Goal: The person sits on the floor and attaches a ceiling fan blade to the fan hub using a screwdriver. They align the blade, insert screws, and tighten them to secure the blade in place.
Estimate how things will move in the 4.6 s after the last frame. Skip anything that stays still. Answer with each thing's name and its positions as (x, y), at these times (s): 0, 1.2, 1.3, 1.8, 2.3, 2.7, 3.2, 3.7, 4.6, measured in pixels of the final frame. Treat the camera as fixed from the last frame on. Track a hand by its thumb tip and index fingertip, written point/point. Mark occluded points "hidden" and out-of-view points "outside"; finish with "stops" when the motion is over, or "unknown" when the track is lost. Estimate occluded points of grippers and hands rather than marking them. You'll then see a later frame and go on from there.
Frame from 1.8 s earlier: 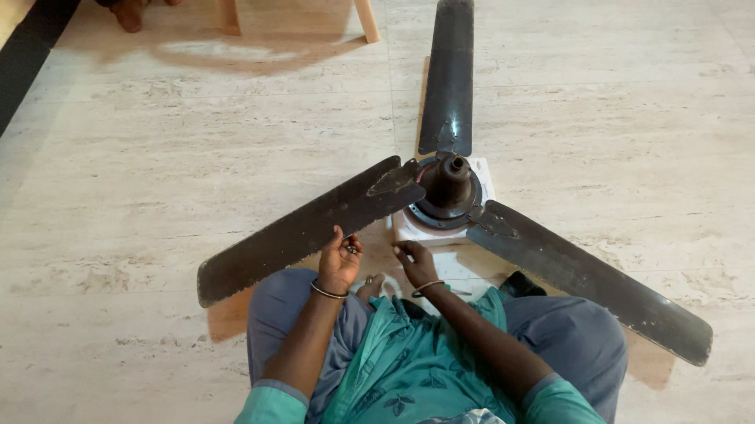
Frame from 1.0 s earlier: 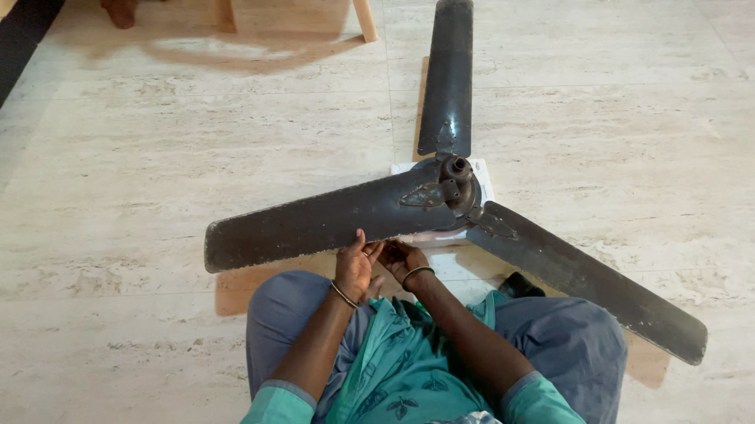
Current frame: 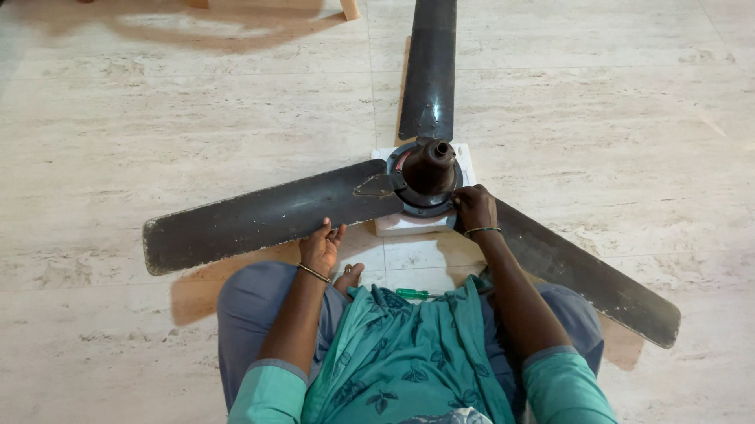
dark fan blade with chipped edges: (276, 217) (274, 218) (273, 219) (276, 226) (280, 234) (281, 237) (271, 235) (267, 240) (266, 239)
left hand: (329, 221)/(321, 219) (322, 226)/(312, 223) (321, 226)/(311, 225) (319, 233)/(313, 233) (324, 232)/(323, 236) (331, 265)/(335, 187) (317, 258)/(338, 195) stops
right hand: (459, 199)/(457, 194) (389, 217)/(384, 222) (387, 218)/(382, 223) (384, 219)/(381, 224) (385, 218)/(382, 225) (387, 222)/(384, 228) (386, 229)/(383, 236) (416, 273)/(412, 269) (406, 271)/(405, 266)

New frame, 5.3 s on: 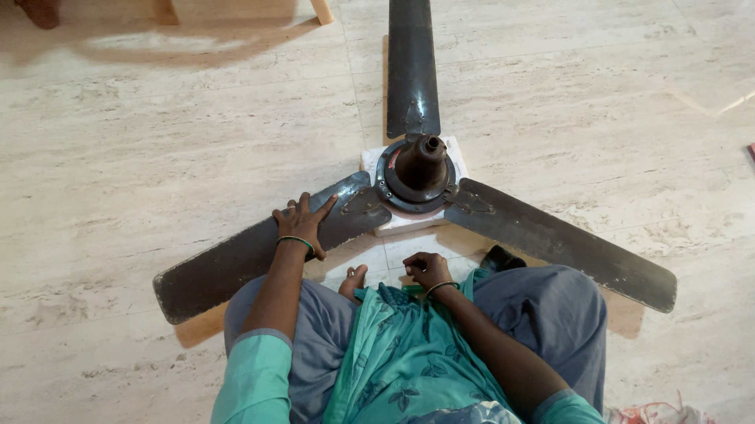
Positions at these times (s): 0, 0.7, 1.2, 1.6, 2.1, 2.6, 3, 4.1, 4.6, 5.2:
right hand: (408, 267)/(406, 262) (388, 190)/(389, 188) (387, 192)/(387, 187) (385, 190)/(381, 180) (386, 191)/(385, 185) (389, 188)/(386, 188) (384, 190)/(385, 189) (390, 186)/(387, 185) (390, 194)/(388, 187) (386, 194)/(387, 187)

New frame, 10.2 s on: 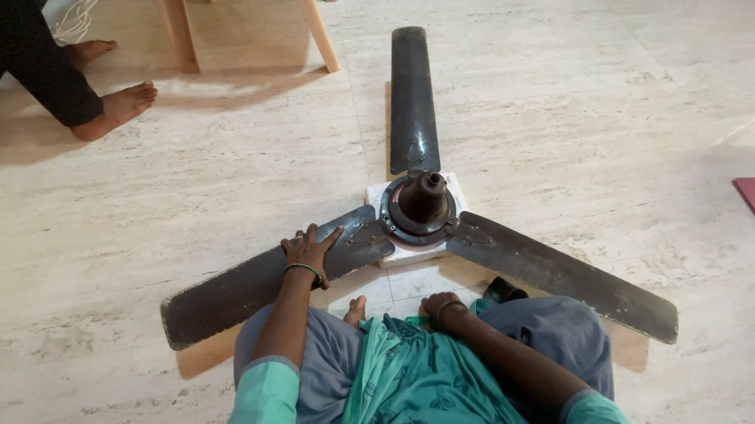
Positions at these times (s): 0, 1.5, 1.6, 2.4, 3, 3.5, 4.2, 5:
green-handled screwdriver: (418, 319) (400, 195) (401, 194) (399, 193) (391, 199) (391, 203) (394, 195) (389, 194)
right hand: (430, 327)/(430, 307) (395, 202)/(400, 179) (397, 202)/(400, 178) (400, 202)/(397, 176) (392, 192)/(390, 186) (388, 192)/(393, 186) (391, 190)/(393, 184) (385, 194)/(390, 186)

